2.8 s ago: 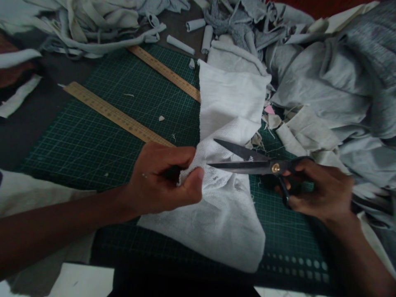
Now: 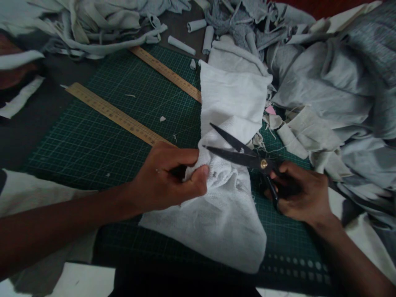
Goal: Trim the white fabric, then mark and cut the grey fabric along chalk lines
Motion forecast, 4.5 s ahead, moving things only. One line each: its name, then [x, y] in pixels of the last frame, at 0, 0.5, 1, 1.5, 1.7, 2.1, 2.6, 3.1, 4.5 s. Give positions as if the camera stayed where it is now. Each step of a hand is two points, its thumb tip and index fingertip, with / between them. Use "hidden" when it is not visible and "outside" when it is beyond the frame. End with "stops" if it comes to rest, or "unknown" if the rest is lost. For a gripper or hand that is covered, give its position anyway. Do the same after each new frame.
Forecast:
black tailor's scissors: [263, 164] [285, 147] [268, 173] [269, 169] [269, 169] [267, 171] [268, 171] [265, 169] [289, 152]
left hand: [208, 169]/[177, 186] [210, 168]/[179, 186] [210, 166]/[185, 180] [207, 166]/[186, 178] [208, 166]/[184, 182] [209, 164]/[185, 180] [214, 164]/[180, 178] [212, 160]/[175, 183] [208, 162]/[176, 188]
right hand: [271, 185]/[276, 182] [278, 181]/[290, 181] [286, 193]/[285, 192] [279, 187]/[285, 188] [282, 186]/[282, 186] [281, 185]/[282, 186] [286, 186]/[283, 186] [286, 189]/[279, 184] [284, 185]/[293, 184]

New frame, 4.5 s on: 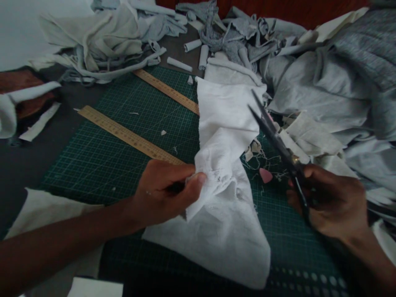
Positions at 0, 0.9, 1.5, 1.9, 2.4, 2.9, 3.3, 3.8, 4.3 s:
black tailor's scissors: [290, 159] [265, 178] [264, 177] [264, 177] [261, 175] [268, 172] [274, 170] [264, 175] [258, 174]
left hand: [206, 175]/[177, 202] [198, 166]/[173, 194] [197, 166]/[175, 192] [198, 166]/[178, 190] [199, 167]/[175, 191] [210, 187]/[186, 208] [203, 171]/[178, 196] [199, 169]/[179, 194] [197, 170]/[175, 193]
right hand: [287, 193]/[296, 192] [290, 198]/[285, 197] [291, 198]/[284, 196] [292, 198]/[283, 195] [290, 200]/[280, 195] unknown

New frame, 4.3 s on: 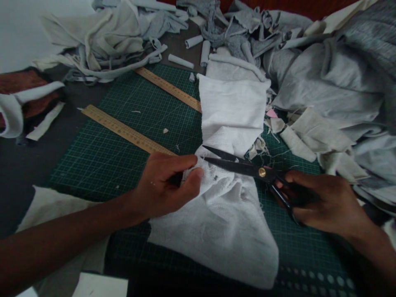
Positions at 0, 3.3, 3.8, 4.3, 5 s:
black tailor's scissors: [262, 172] [260, 185] [258, 203] [266, 181] [264, 176]
left hand: [199, 168]/[178, 191] [203, 166]/[183, 185] [207, 164]/[185, 182] [204, 161]/[185, 182] [202, 162]/[181, 183]
right hand: [291, 198]/[281, 195] [295, 202]/[277, 201] [302, 213]/[286, 216] [302, 204]/[291, 200] [304, 196]/[289, 193]

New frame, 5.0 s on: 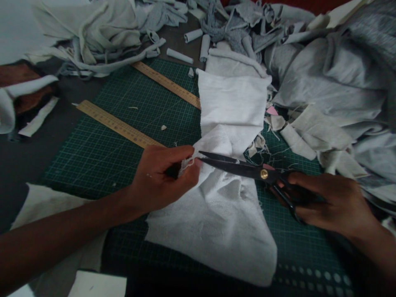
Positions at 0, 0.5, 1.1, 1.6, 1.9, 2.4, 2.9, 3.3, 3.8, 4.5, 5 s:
black tailor's scissors: [264, 174] [262, 173] [261, 180] [269, 175] [266, 159] [265, 144] [224, 103] [222, 109] [222, 115] [217, 117] [217, 119]
white fabric piece: [223, 181] [223, 181] [222, 186] [224, 180] [223, 174] [226, 175] [209, 175] [205, 170] [207, 171] [209, 173] [209, 173]
left hand: [201, 159]/[179, 180] [202, 159]/[177, 181] [202, 161]/[178, 181] [201, 157]/[178, 176] [193, 147]/[185, 144] [192, 144]/[195, 145] [186, 138]/[179, 150] [166, 116]/[162, 131] [171, 128]/[160, 144] [157, 176]/[145, 187] [144, 168]/[137, 183]
right hand: [304, 195]/[288, 191] [300, 192]/[280, 187] [299, 196]/[280, 191] [282, 192]/[282, 193] [273, 182]/[279, 184] [258, 176]/[267, 177] [206, 154]/[220, 146] [209, 155]/[226, 152] [215, 156]/[228, 156] [218, 160]/[225, 158] [218, 161]/[225, 158]

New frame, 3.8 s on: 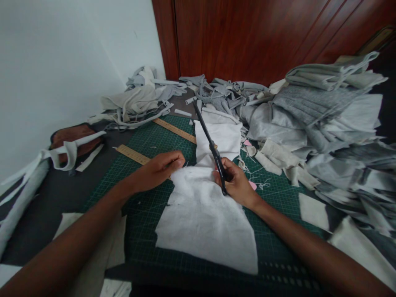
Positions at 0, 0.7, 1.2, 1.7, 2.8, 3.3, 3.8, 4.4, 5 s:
black tailor's scissors: [213, 149] [210, 151] [211, 152] [220, 146] [230, 139] [225, 138] [223, 138] [218, 140] [212, 145]
white fabric piece: [207, 186] [209, 186] [209, 185] [209, 183] [213, 180] [215, 182] [215, 184] [214, 183] [212, 182]
left hand: [184, 160]/[176, 170] [180, 186]/[170, 197] [175, 181]/[167, 193] [134, 147]/[132, 160] unknown
right hand: [212, 176]/[220, 175] [215, 179]/[219, 177] [214, 179]/[219, 177] [212, 175]/[223, 173] [219, 167]/[226, 166] [217, 169]/[224, 167] [217, 169]/[223, 167] [214, 172]/[222, 170] [222, 168]/[225, 165]

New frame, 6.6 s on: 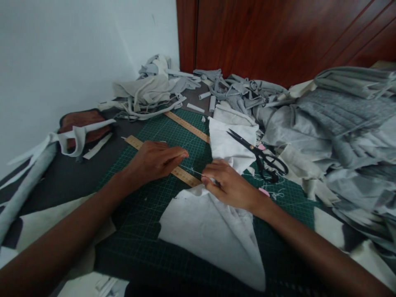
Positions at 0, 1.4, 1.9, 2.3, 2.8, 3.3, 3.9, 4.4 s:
white fabric piece: [220, 208] [227, 197] [227, 196] [228, 197] [226, 197] [226, 198] stops
loose white thread: [193, 171] hidden hidden [202, 154] [202, 164] [230, 160] hidden hidden
right hand: [201, 180]/[210, 190] [224, 178]/[230, 185] [225, 178]/[231, 185] [224, 177]/[232, 184] [223, 176]/[231, 185] [221, 177]/[227, 185] [220, 175]/[220, 177] [219, 176]/[221, 177]

